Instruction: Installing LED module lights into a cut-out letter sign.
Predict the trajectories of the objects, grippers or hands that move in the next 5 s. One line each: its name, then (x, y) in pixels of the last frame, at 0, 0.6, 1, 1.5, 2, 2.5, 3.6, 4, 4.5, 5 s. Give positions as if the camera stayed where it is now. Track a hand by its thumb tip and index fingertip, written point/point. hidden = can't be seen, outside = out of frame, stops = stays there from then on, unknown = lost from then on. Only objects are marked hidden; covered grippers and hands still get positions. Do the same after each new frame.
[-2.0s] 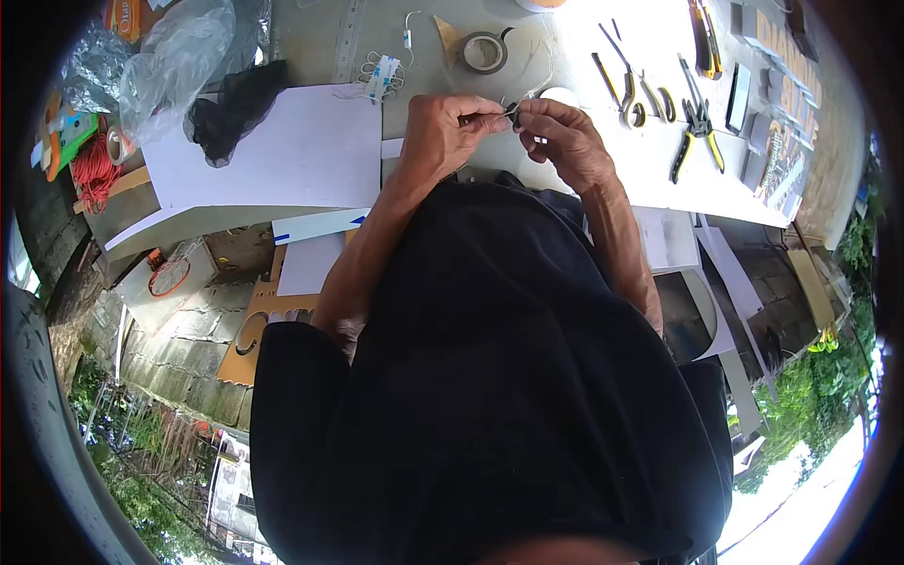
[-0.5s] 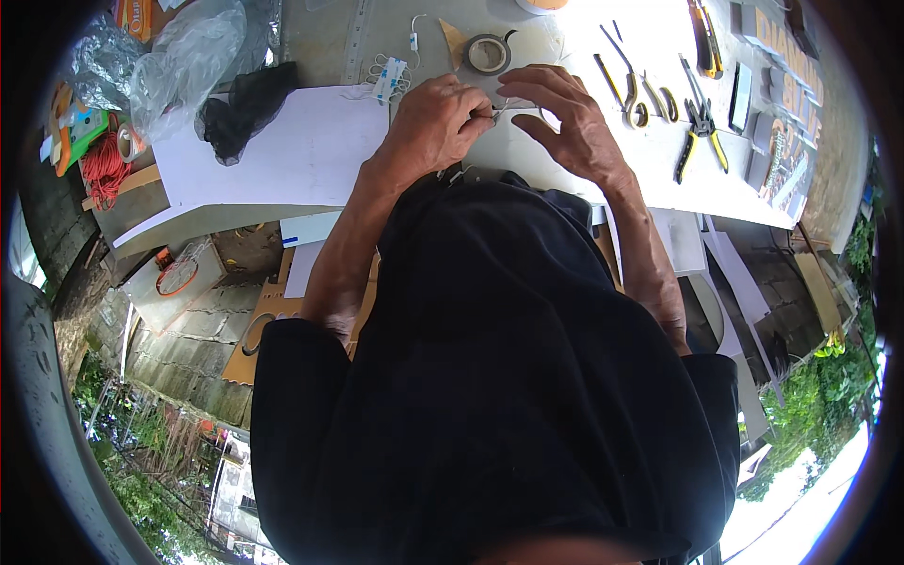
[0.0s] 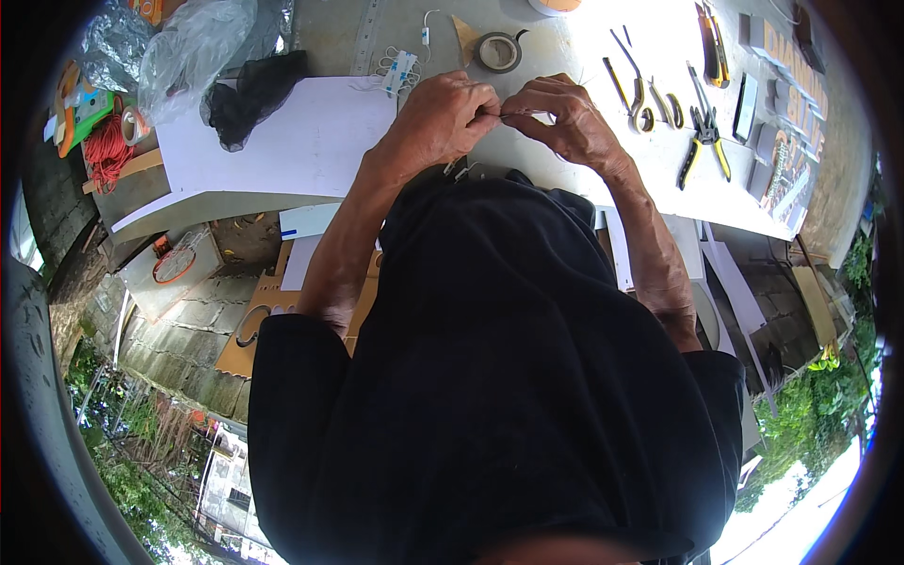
white LED module string with wires: (500, 116) (511, 119) (512, 124) (515, 131) (515, 130) (516, 131) (512, 149) stops
piece of black electrical tape: hidden (512, 131) (512, 132) (513, 140) (520, 143) (520, 134) (521, 149) stops
left hand: (494, 122)/(487, 111) (502, 131)/(505, 114) (497, 125)/(505, 116) (501, 130)/(510, 127) (514, 142)/(512, 127) (504, 137)/(510, 128) (503, 149)/(510, 144) (510, 158)/(514, 146) (523, 158)/(513, 143) (516, 162)/(511, 146)
right hand: (508, 124)/(505, 111) (523, 122)/(518, 116) (525, 110)/(517, 123) (518, 131)/(521, 132) (528, 135)/(533, 133) (531, 134)/(524, 121) (528, 154)/(518, 135) (524, 152)/(522, 141) stops

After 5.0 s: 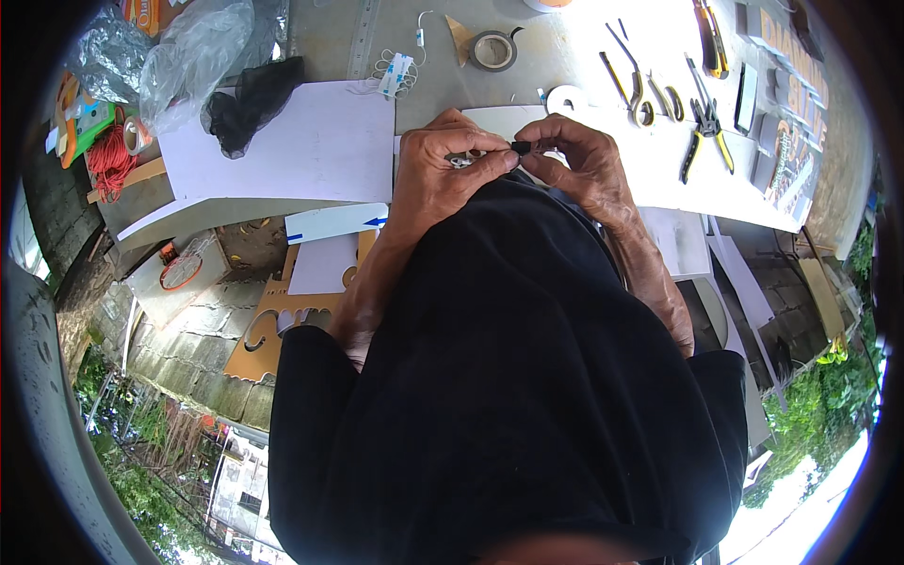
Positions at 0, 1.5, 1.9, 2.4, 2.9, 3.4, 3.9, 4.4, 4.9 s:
white LED module string with wires: (511, 147) (508, 154) (508, 154) (512, 148) (507, 155) (500, 160) (499, 160) (513, 156) (519, 163)
left hand: (514, 160)/(508, 144) (500, 154)/(504, 150) (505, 165)/(502, 154) (508, 152)/(510, 138) (499, 153)/(501, 149) (492, 147)/(501, 145) (497, 147)/(504, 150) (506, 161)/(515, 147) (517, 164)/(520, 151)
right hand: (526, 156)/(522, 142) (521, 161)/(517, 145) (524, 161)/(519, 144) (527, 149)/(530, 144) (530, 157)/(524, 143) (522, 166)/(516, 146) (524, 165)/(513, 145) (526, 161)/(521, 141) (533, 163)/(532, 159)

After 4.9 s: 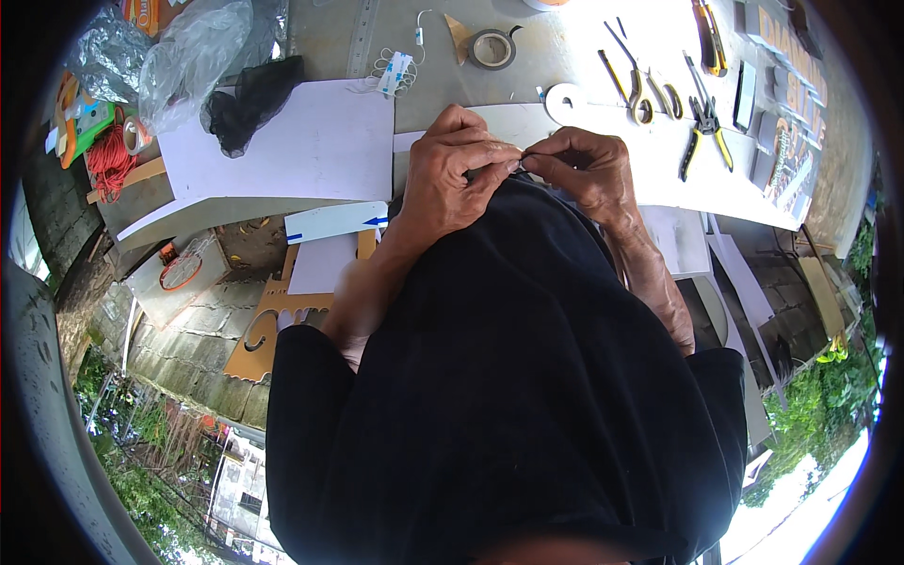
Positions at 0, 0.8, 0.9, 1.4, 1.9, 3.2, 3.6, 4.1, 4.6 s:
white LED module string with wires: (518, 161) (524, 155) (518, 159) (520, 141) (517, 152) (517, 151) (522, 152) (515, 160) (515, 156)
left hand: (516, 162)/(519, 149) (512, 162)/(516, 156) (509, 163)/(514, 158) (516, 150)/(515, 140) (508, 154)/(514, 147) (509, 152)/(513, 147) (513, 153)/(516, 140) (508, 154)/(509, 149) (498, 177)/(513, 136)
right hand: (532, 160)/(531, 157) (537, 168)/(537, 156) (537, 172)/(533, 159) (543, 160)/(533, 139) (536, 157)/(531, 152) (529, 162)/(530, 153) (532, 160)/(532, 154) (526, 161)/(528, 158) (549, 157)/(548, 151)

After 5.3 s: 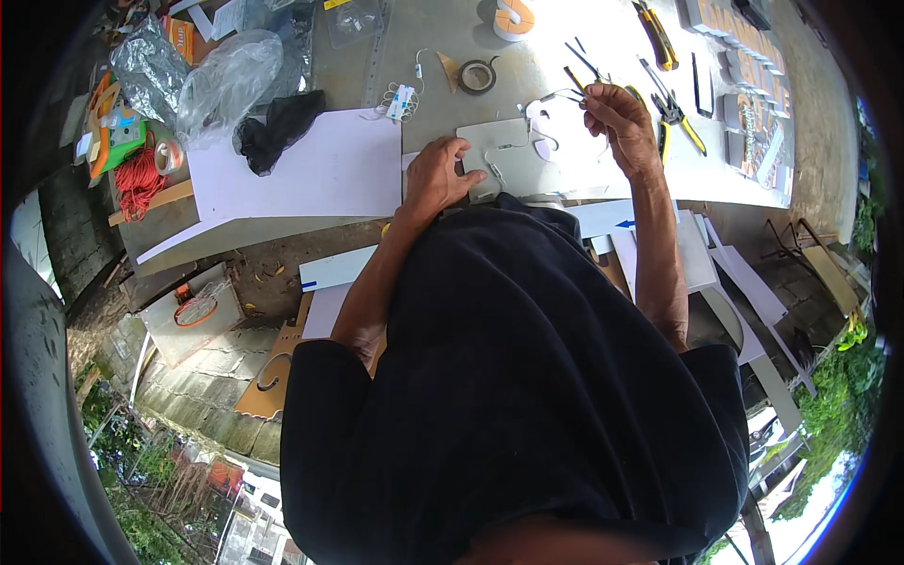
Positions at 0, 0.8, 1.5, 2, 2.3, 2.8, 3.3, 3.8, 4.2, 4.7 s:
white LED module string with wires: (517, 141) (532, 99) (497, 104) (499, 96) (513, 98) (531, 101) (547, 115) (548, 118) (524, 117) (536, 115)
left hand: (480, 174)/(468, 147) (502, 162)/(487, 158) (465, 144)/(465, 154) (459, 107)/(455, 89) (529, 130)/(527, 110) (530, 120)/(529, 98) (537, 108)/(548, 103) (541, 117)/(549, 112) (523, 126)/(523, 120) (528, 125)/(527, 124)
right hand: (590, 102)/(586, 94) (617, 39)/(606, 29) (607, 75)/(597, 68) (567, 122)/(563, 118) (557, 123)/(556, 118) (571, 117)/(565, 111) (586, 132)/(582, 127) (557, 140)/(564, 124) (546, 120)/(540, 110) (574, 113)/(567, 105)

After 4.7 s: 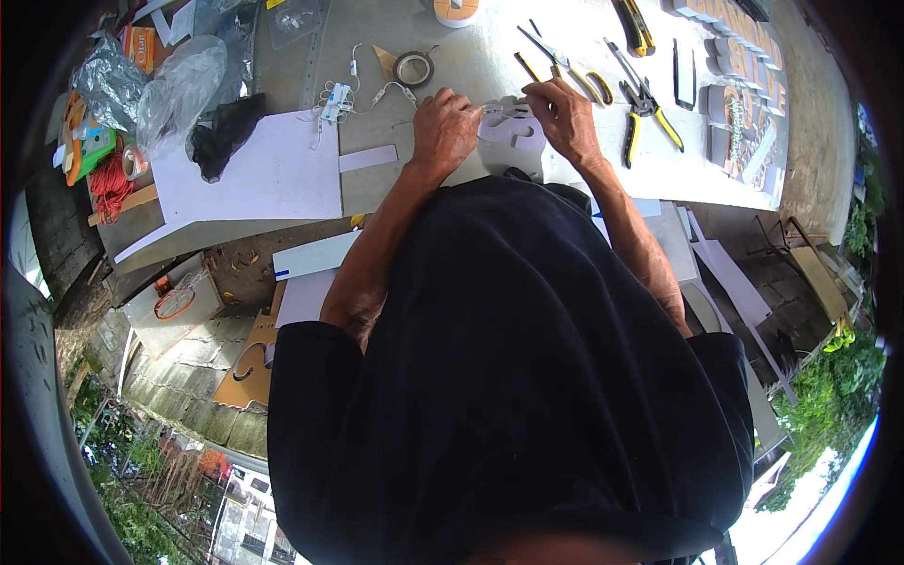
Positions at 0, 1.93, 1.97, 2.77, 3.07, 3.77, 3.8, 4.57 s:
right hand: (530, 102)/(523, 94) (505, 158)/(490, 113) (505, 157)/(491, 113) (513, 157)/(499, 121) (510, 151)/(497, 125) (508, 118)/(504, 108) (509, 118)/(505, 109) (495, 126)/(493, 123)

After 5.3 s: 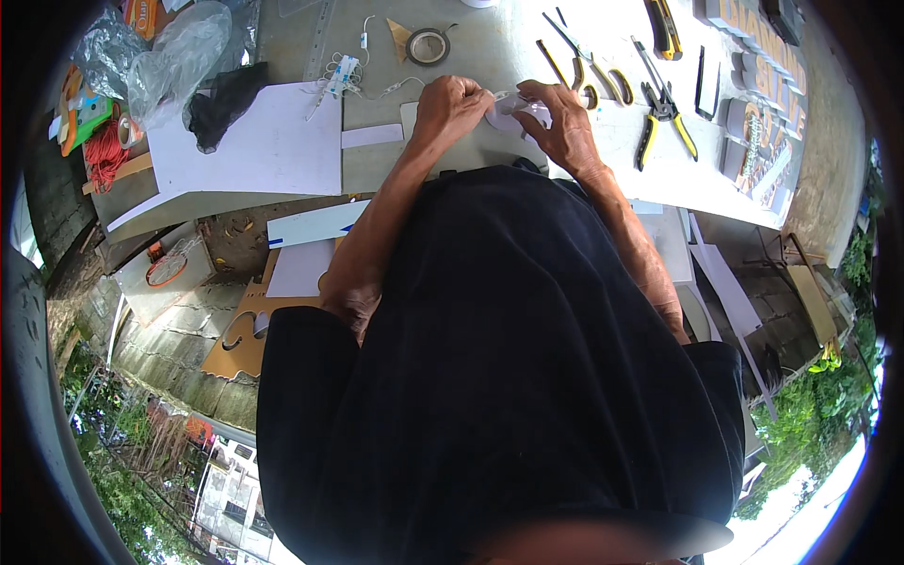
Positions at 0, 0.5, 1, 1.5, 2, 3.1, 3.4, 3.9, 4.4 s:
white LED module string with wires: (499, 95) (500, 105) (479, 91) (471, 93) (492, 108) stops
left hand: (488, 101)/(481, 107) (490, 110)/(483, 115) (496, 111)/(474, 85) (508, 134)/(491, 101) (488, 118)/(491, 98) (490, 114)/(491, 107) stops
right hand: (517, 113)/(521, 88) (517, 112)/(515, 98) (533, 100)/(532, 89) (530, 105)/(530, 95) (517, 116)/(517, 106) (525, 123)/(525, 105) stops

